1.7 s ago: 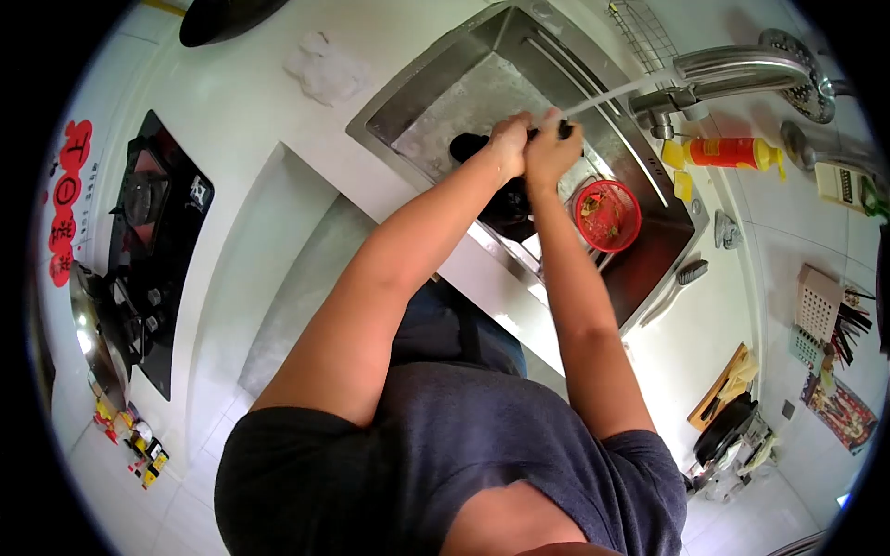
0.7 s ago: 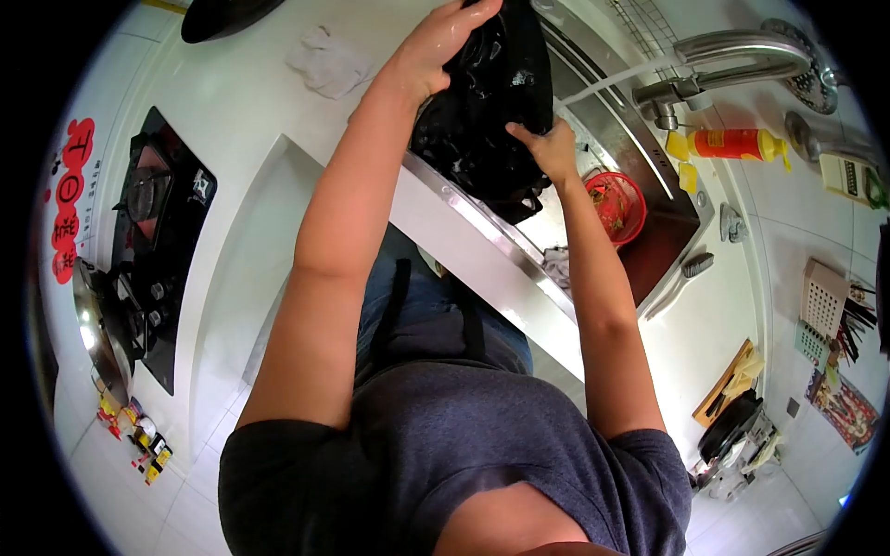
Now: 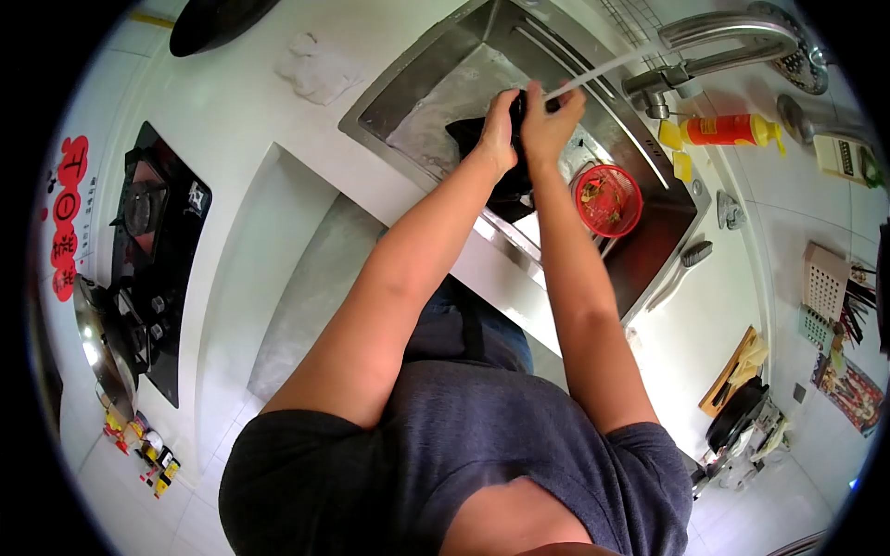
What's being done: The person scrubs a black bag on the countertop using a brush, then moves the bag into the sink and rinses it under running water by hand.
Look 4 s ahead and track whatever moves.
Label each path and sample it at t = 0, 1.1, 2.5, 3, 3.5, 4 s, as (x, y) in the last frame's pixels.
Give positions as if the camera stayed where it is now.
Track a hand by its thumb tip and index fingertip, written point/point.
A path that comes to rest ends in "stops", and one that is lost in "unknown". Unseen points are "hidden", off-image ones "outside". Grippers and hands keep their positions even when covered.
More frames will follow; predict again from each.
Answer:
black fabric bag: (517, 128) (518, 141) (501, 141) (510, 161) (518, 151) (485, 137)
left hand: (506, 89)/(528, 100) (509, 83)/(515, 93) (490, 106)/(502, 101) (526, 112)/(536, 123) (538, 95)/(526, 113) (484, 85)/(483, 88)
right hand: (535, 89)/(557, 93) (565, 116)/(557, 122) (500, 140)/(510, 118) (551, 96)/(541, 113) (554, 96)/(544, 109) (505, 127)/(511, 124)

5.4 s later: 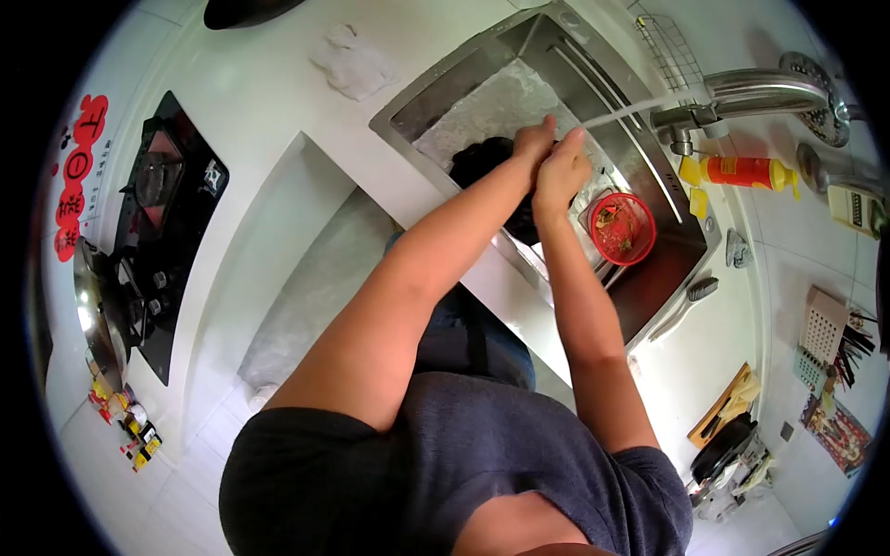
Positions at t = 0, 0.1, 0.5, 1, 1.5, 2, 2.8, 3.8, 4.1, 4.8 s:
black fabric bag: (526, 170) (529, 172) (549, 171) (518, 167) (523, 163) (537, 154) (537, 164) (522, 159) (534, 163) (536, 160)
left hand: (558, 122)/(560, 145) (555, 123)/(557, 146) (552, 141)/(539, 149) (523, 118)/(523, 116) (521, 107)/(517, 106) (531, 113)/(539, 130) (553, 115)/(546, 123) (500, 119)/(517, 100) (512, 112)/(526, 109) (515, 99)/(527, 110)
right hand: (585, 129)/(557, 148) (587, 127)/(562, 146) (628, 116)/(598, 122) (537, 176)/(538, 162) (549, 168)/(558, 161) (560, 113)/(567, 123) (581, 118)/(561, 121) (556, 162)/(567, 117) (570, 158)/(568, 138) (563, 155)/(572, 121)

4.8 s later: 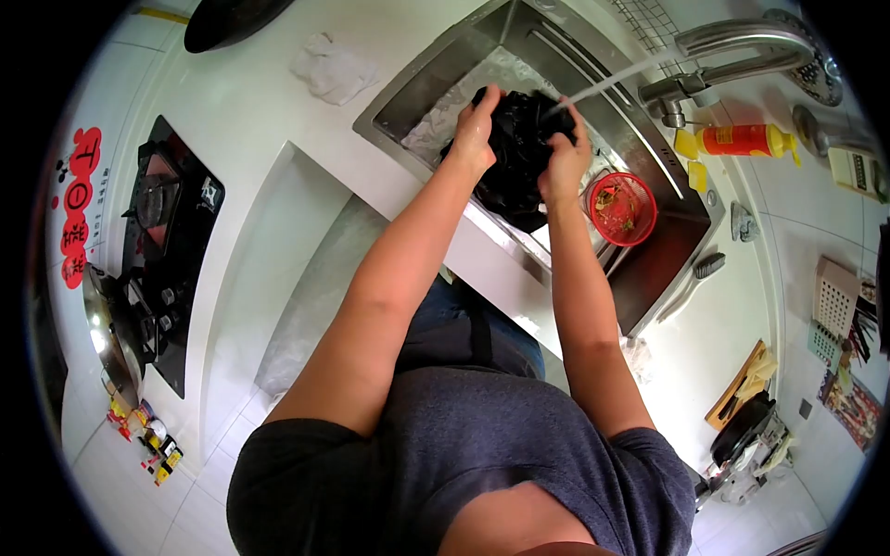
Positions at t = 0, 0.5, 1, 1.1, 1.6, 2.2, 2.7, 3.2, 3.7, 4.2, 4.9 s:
black fabric bag: (520, 145) (517, 134) (526, 137) (523, 128) (563, 67) (540, 118) (559, 138) (549, 137) (520, 105) (531, 107) (529, 124)
left hand: (493, 86)/(508, 96) (518, 96)/(528, 108) (545, 73)/(544, 80) (533, 51)/(535, 60) outside (476, 77)/(472, 56) (516, 95)/(513, 89) (507, 97)/(504, 78) (505, 60)/(492, 41) (535, 76)/(530, 60) (524, 84)/(538, 100)
right hand: (547, 137)/(553, 101) (528, 111)/(519, 124) (580, 82)/(562, 75) (576, 90)/(572, 77) (463, 141)/(499, 106) (599, 172)/(613, 123) (605, 178)/(612, 130) (597, 164)/(600, 135) (547, 158)/(555, 130) (505, 143)/(528, 108) (514, 147)/(536, 124)

